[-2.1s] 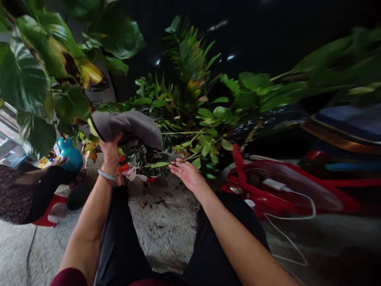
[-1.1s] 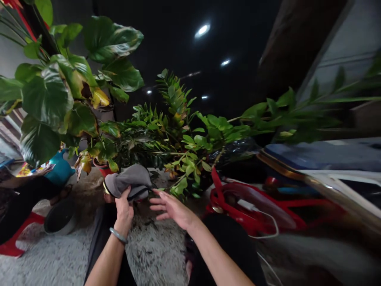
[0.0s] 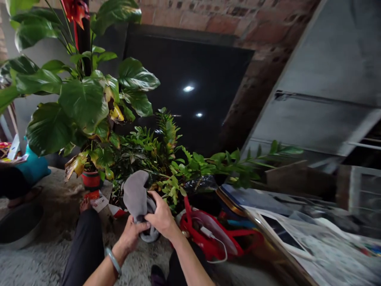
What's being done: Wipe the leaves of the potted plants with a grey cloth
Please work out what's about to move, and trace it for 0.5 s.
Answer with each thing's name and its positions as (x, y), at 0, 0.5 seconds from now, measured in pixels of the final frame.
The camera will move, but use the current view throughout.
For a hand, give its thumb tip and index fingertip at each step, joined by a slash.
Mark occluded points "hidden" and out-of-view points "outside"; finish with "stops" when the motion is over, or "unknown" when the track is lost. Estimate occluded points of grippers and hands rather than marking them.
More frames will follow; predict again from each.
grey and yellow cloth: (141, 202) (142, 211)
left hand: (150, 223)/(145, 213) (143, 227)/(142, 213)
right hand: (149, 215)/(146, 195) (142, 222)/(144, 204)

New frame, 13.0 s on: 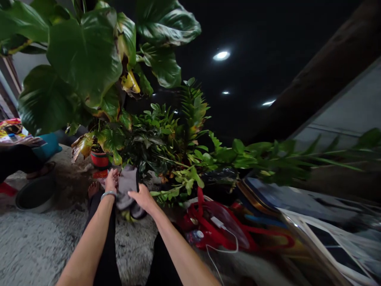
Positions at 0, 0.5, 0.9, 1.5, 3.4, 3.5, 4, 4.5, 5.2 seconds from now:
grey and yellow cloth: (129, 192) (141, 212) (159, 185) (216, 207) (162, 214) (176, 176) (149, 170) (147, 188) (162, 164)
left hand: (112, 169)/(117, 169) (129, 171)/(126, 168) (133, 172)/(130, 172) (157, 192)/(157, 192) (132, 178)/(129, 176) (128, 173)/(126, 173) (123, 165)/(130, 165) (122, 167)/(131, 167) (124, 170)/(131, 170)
right hand: (127, 192)/(126, 189) (144, 200)/(143, 196) (161, 182)/(162, 181) (226, 206)/(226, 204) (169, 208)/(168, 202) (180, 178)/(180, 172) (150, 172)/(145, 164) (154, 176)/(148, 169) (161, 168)/(160, 165)

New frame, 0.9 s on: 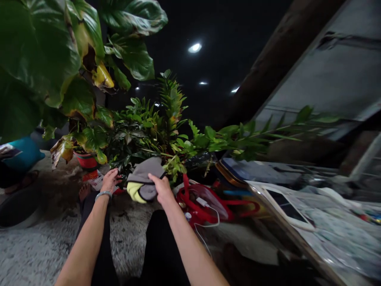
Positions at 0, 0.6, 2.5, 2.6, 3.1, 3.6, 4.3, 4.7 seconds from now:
grey and yellow cloth: (145, 180) (197, 192) (148, 208) (158, 170) (131, 167) (131, 185) (146, 159) (116, 167)
left hand: (120, 171)/(118, 171) (145, 187)/(146, 186) (120, 177)/(117, 175) (115, 173)/(113, 173) (109, 165)/(116, 164) (109, 168)/(118, 166) (111, 170)/(119, 169) unknown
right hand: (146, 177)/(148, 176) (204, 190)/(204, 188) (154, 201)/(153, 195) (160, 171)/(162, 165) (131, 170)/(126, 162) (136, 172)/(130, 166) (145, 163)/(144, 160) (121, 172)/(115, 165)

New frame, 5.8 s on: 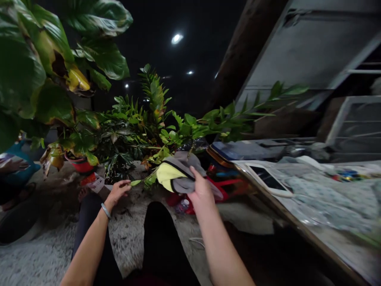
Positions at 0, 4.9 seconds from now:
grey and yellow cloth: (180, 173) (121, 186)
left hand: (131, 187)/(130, 182) (101, 170)/(108, 170)
right hand: (184, 168)/(182, 168) (115, 181)/(116, 178)

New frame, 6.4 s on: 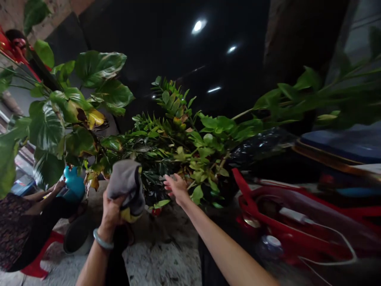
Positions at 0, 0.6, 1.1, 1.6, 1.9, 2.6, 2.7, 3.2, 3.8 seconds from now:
grey and yellow cloth: (127, 188) (128, 186) (161, 210) (156, 208) (153, 209) (139, 196) (136, 174) (136, 189) (133, 166)
left hand: (128, 193)/(122, 184) (129, 190)/(125, 180) (158, 230)/(156, 207) (151, 223)/(153, 199) (148, 221)/(154, 205) (134, 187)/(133, 177) (129, 172)/(126, 164) (132, 185)/(129, 174) (129, 169)/(126, 159)
right hand: (165, 174)/(171, 172) (161, 178)/(163, 184) (154, 197)/(154, 195) (149, 193)/(151, 192) (147, 190)/(151, 192) (163, 179)/(164, 182) (163, 179)/(164, 182) (167, 176)/(170, 175) (166, 179)/(167, 178)

